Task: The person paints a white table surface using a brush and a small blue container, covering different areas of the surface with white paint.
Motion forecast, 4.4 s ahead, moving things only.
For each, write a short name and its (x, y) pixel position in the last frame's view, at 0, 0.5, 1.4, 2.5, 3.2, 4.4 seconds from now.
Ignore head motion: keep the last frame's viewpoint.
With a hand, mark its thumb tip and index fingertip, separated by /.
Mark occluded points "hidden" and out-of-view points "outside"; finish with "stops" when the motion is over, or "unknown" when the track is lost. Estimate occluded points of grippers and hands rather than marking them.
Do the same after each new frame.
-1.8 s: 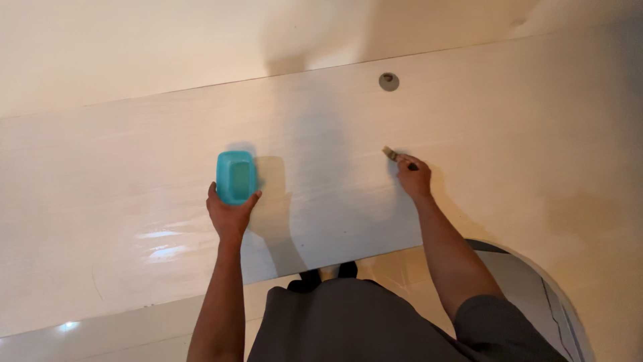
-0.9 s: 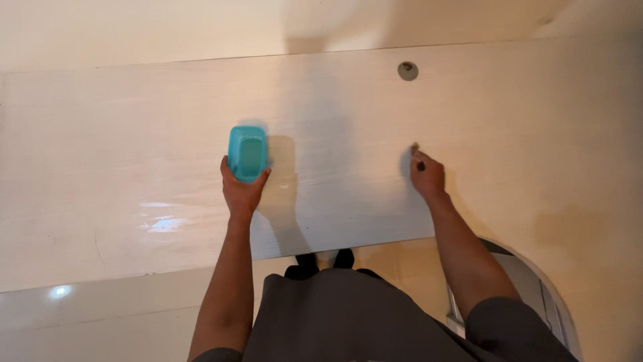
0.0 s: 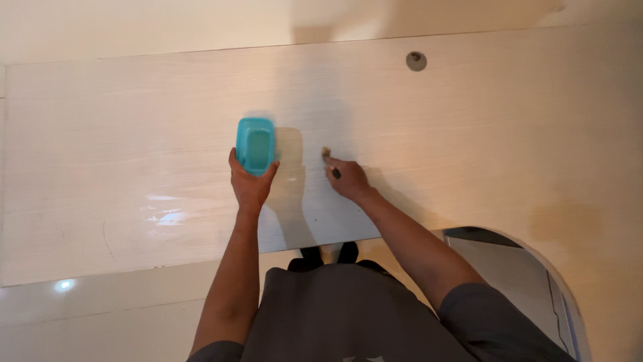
small blue plastic container: (255, 146) (257, 145) (247, 145) (242, 163) (246, 160) (247, 150)
small paintbrush with black-tipped handle: (331, 163) (314, 172) (384, 167) (466, 149) (411, 155) (312, 165)
left hand: (277, 163)/(233, 149) (279, 163)/(231, 148) (267, 160)/(226, 150) (264, 177)/(220, 172) (267, 173)/(226, 165) (267, 158)/(227, 136)
right hand: (327, 168)/(326, 161) (313, 175)/(311, 171) (384, 166)/(382, 163) (463, 148)/(465, 145) (405, 158)/(406, 149) (307, 167)/(307, 162)

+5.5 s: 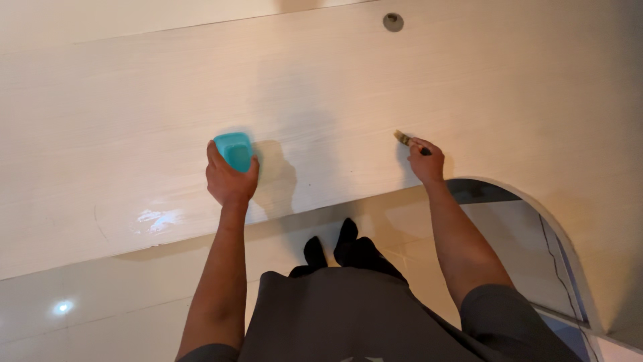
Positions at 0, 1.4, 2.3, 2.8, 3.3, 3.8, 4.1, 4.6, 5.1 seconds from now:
small blue plastic container: (234, 153) (234, 154) (233, 154) (234, 153) (231, 151) (235, 152) (253, 153) (264, 153) (263, 155)
small paintbrush with black-tipped handle: (412, 144) (390, 157) (310, 178) (338, 173) (384, 163) (424, 158) (451, 151) (435, 161) (390, 172)
left hand: (256, 159)/(210, 141) (255, 160)/(210, 143) (255, 162)/(213, 144) (255, 158)/(210, 142) (253, 156)/(208, 140) (254, 158)/(212, 141) (272, 161)/(231, 141) (283, 160)/(244, 139) (283, 163)/(242, 143)
right hand: (412, 144)/(411, 141) (383, 161)/(386, 150) (305, 183)/(304, 173) (337, 177)/(334, 172) (382, 165)/(381, 160) (426, 160)/(425, 156) (450, 153)/(452, 147) (429, 163)/(431, 151) (385, 178)/(387, 165)

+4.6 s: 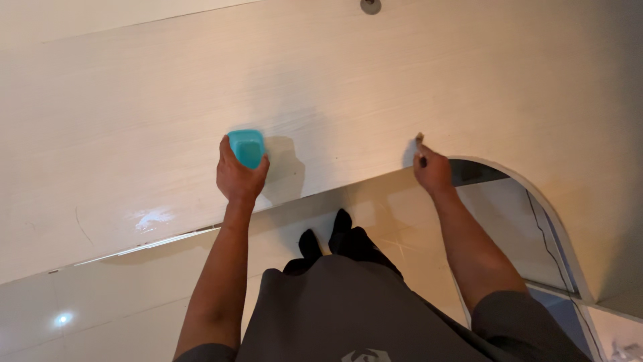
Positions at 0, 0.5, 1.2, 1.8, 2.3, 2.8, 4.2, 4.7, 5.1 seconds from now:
small paintbrush with black-tipped handle: (421, 150) (377, 163) (300, 185) (335, 174) (372, 166) (421, 160) (352, 186) (312, 200) (327, 200)
right hand: (416, 153)/(417, 140) (372, 170)/(373, 156) (296, 189)/(295, 180) (334, 177)/(331, 171) (371, 168)/(369, 164) (422, 159)/(419, 155) (350, 195)/(349, 179) (309, 205)/(304, 196) (326, 204)/(323, 195)

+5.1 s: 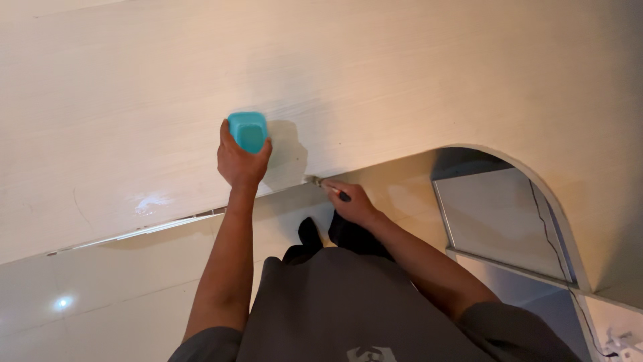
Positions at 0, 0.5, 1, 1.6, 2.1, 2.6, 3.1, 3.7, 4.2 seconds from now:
small blue plastic container: (248, 133) (242, 134) (244, 133) (239, 138) (215, 145) (209, 156) (309, 158) (336, 160) (337, 159)
small paintbrush with black-tipped handle: (329, 188) (368, 171) (407, 159) (433, 153) (454, 155) (456, 143) (368, 141) (340, 160) (340, 160)
left hand: (270, 141)/(223, 120) (265, 143)/(218, 123) (266, 144)/(220, 123) (264, 148)/(209, 123) (239, 163)/(184, 152) (228, 173)/(184, 164) (316, 184)/(283, 152) (335, 187)/(317, 144) (334, 187)/(318, 145)
right hand: (327, 192)/(324, 183) (369, 178)/(366, 169) (407, 160)/(404, 154) (435, 153)/(432, 150) (453, 154)/(451, 151) (455, 142)/(454, 138) (370, 139)/(368, 134) (339, 166)/(337, 163) (340, 167)/(334, 162)

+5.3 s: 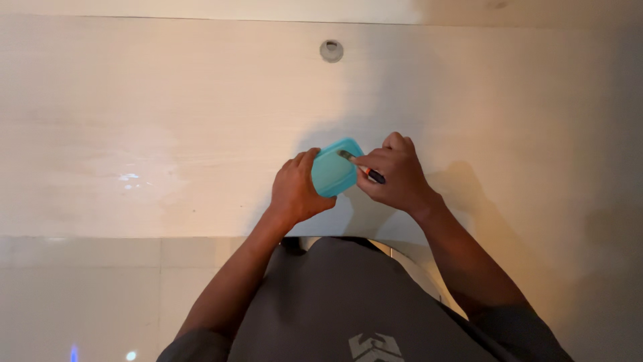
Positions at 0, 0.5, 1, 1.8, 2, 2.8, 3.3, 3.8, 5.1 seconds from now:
small blue plastic container: (336, 167) (335, 166) (338, 169) (337, 168) (337, 167) (335, 166) (333, 158) (334, 123) (322, 111)
small paintbrush with black-tipped handle: (362, 166) (357, 164) (359, 176) (357, 178) (348, 181) (332, 188) (360, 163) (405, 91) (453, 51)
left hand: (329, 198)/(317, 149) (328, 196)/(317, 149) (328, 195)/(319, 149) (327, 192)/(323, 146) (327, 191)/(323, 146) (328, 193)/(321, 146) (328, 187)/(317, 139) (342, 150)/(311, 115) (337, 134)/(299, 108)
right hand: (362, 173)/(353, 165) (357, 171)/(352, 163) (359, 180)/(353, 171) (358, 182)/(351, 178) (351, 185)/(343, 182) (334, 196)/(323, 194) (368, 173)/(358, 164) (416, 91)/(407, 90) (453, 52)/(454, 48)

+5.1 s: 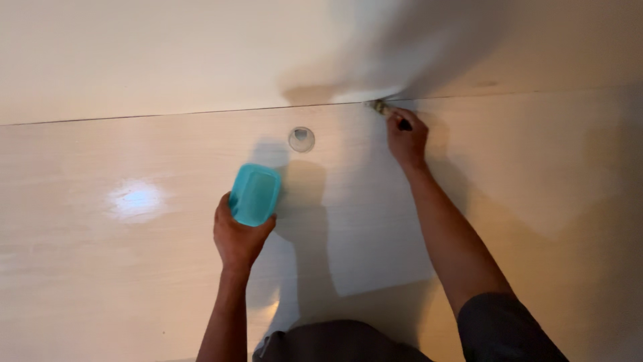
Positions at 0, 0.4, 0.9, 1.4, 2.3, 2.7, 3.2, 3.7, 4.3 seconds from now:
small blue plastic container: (254, 195) (249, 196) (252, 197) (248, 197) stops
small paintbrush with black-tipped handle: (390, 114) (454, 115) (472, 121) (434, 124) (314, 132) (326, 132) (396, 126) (464, 128) (444, 136)
left hand: (273, 219)/(229, 194) (269, 219)/(223, 196) (270, 218)/(226, 197) (268, 219)/(222, 198) (270, 224)/(216, 198) (267, 214)/(222, 195) (263, 212)/(218, 194) (266, 210)/(221, 191) (267, 210)/(222, 190)
right hand: (390, 115)/(391, 110) (457, 118)/(455, 115) (472, 122)/(471, 117) (431, 126)/(431, 116) (309, 133)/(311, 130) (325, 137)/(321, 129) (395, 131)/(397, 124) (465, 131)/(468, 126) (440, 141)/(440, 126)

